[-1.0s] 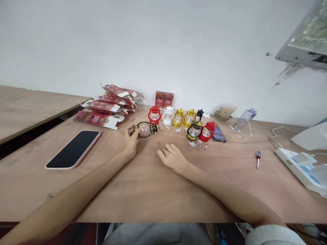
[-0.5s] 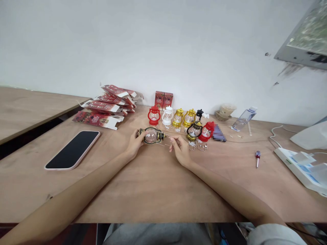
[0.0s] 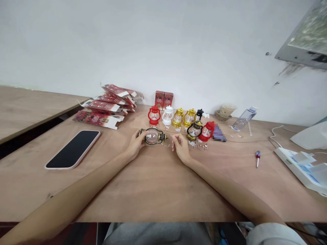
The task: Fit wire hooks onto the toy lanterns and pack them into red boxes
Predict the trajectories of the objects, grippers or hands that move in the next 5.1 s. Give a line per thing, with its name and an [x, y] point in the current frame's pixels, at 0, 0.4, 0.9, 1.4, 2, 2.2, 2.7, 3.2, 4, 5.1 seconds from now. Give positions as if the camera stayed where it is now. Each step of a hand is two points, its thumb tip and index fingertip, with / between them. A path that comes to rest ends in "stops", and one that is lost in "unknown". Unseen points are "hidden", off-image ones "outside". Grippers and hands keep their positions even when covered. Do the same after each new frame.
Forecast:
black and bronze toy lantern: [153, 137] [154, 138] [154, 136] [154, 139] [153, 138] [153, 137] [153, 132] [160, 140] [162, 141] [160, 136]
left hand: [150, 132]/[147, 133] [151, 133]/[149, 134] [148, 131]/[149, 133] [149, 132]/[151, 134] [148, 132]/[148, 134] [148, 132]/[147, 134] [149, 132]/[146, 131] [157, 143]/[154, 137] [163, 148]/[156, 143] [158, 142]/[153, 137]
right hand: [173, 136]/[172, 139] [173, 137]/[172, 139] [172, 137]/[172, 140] [172, 138]/[171, 141] [170, 139]/[170, 142] [170, 138]/[170, 140] [164, 154]/[159, 150] [168, 140]/[170, 133] [169, 142]/[170, 133] [171, 147]/[168, 145]

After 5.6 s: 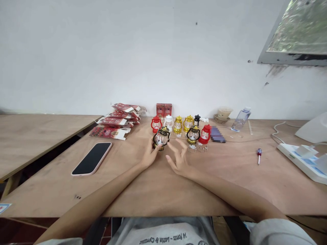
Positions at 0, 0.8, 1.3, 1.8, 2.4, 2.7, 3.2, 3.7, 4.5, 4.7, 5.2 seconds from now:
black and bronze toy lantern: [161, 138] [174, 143] [172, 141] stops
red printed cardboard box: [127, 108] [128, 110] [139, 120] [164, 142] [156, 139] [154, 141] [153, 141] [153, 143] [157, 146] [157, 145] [154, 145]
left hand: [161, 145]/[160, 138] [133, 115]/[137, 111] unknown
right hand: [168, 155]/[167, 143] [173, 144]/[180, 134] [172, 131]/[163, 136] [161, 153]/[165, 132] [163, 149]/[163, 141] [161, 151]/[165, 145] [167, 148]/[165, 154] [166, 151]/[162, 153] [166, 156]/[167, 159] [167, 152]/[166, 153] [164, 149]/[163, 148]

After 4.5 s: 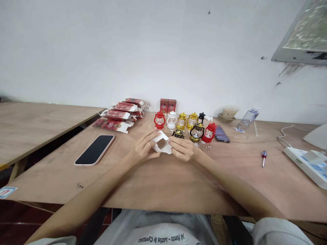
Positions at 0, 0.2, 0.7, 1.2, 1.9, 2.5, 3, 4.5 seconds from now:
red printed cardboard box: [161, 141] [161, 140] [159, 139] [158, 138] [158, 139] [157, 138] [155, 138] [157, 141]
left hand: [162, 152]/[159, 148] [161, 151]/[159, 147] [160, 148]/[161, 141] [160, 145]/[162, 137] [159, 148]/[164, 139] [157, 146]/[161, 138] [160, 146]/[163, 140] [161, 147]/[163, 137]
right hand: [169, 151]/[169, 154] [170, 147]/[169, 149] [168, 144]/[167, 143] [171, 141]/[168, 142] [168, 141]/[168, 142] [166, 138]/[169, 141] [165, 141]/[172, 145] [164, 143]/[171, 145]

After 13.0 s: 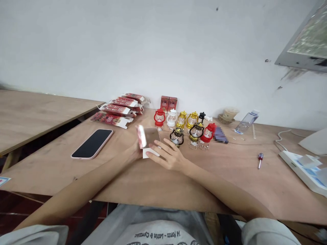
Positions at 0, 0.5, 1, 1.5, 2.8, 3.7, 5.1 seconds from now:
black and bronze toy lantern: [177, 137] [177, 137] [177, 137] [179, 133] [162, 125] hidden [159, 138]
red printed cardboard box: [151, 143] [164, 132] [159, 137] [154, 139] [155, 141] [160, 142] [160, 143]
right hand: [154, 160]/[147, 156] [169, 142]/[165, 137] [172, 138]/[175, 127] [177, 129]/[186, 118] [159, 133]/[160, 116] [163, 137]/[162, 139] [167, 132]/[162, 122]

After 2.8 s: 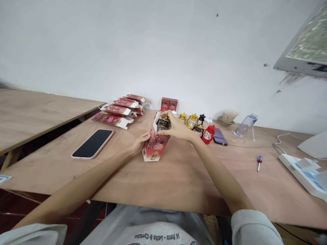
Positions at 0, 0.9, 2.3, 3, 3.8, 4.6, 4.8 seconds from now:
black and bronze toy lantern: [163, 126] hidden [160, 138] [161, 140] hidden hidden hidden
red printed cardboard box: [156, 142] [161, 143] [160, 144] [160, 145] [178, 118] [181, 107] [180, 107]
left hand: [153, 134]/[159, 132] [162, 154]/[158, 129] [162, 153]/[157, 125] unknown
right hand: [160, 134]/[161, 118] [163, 138]/[162, 140] [168, 133]/[163, 123] [165, 136]/[157, 129] [184, 120]/[181, 102] [179, 108]/[183, 98] [185, 105]/[187, 97]

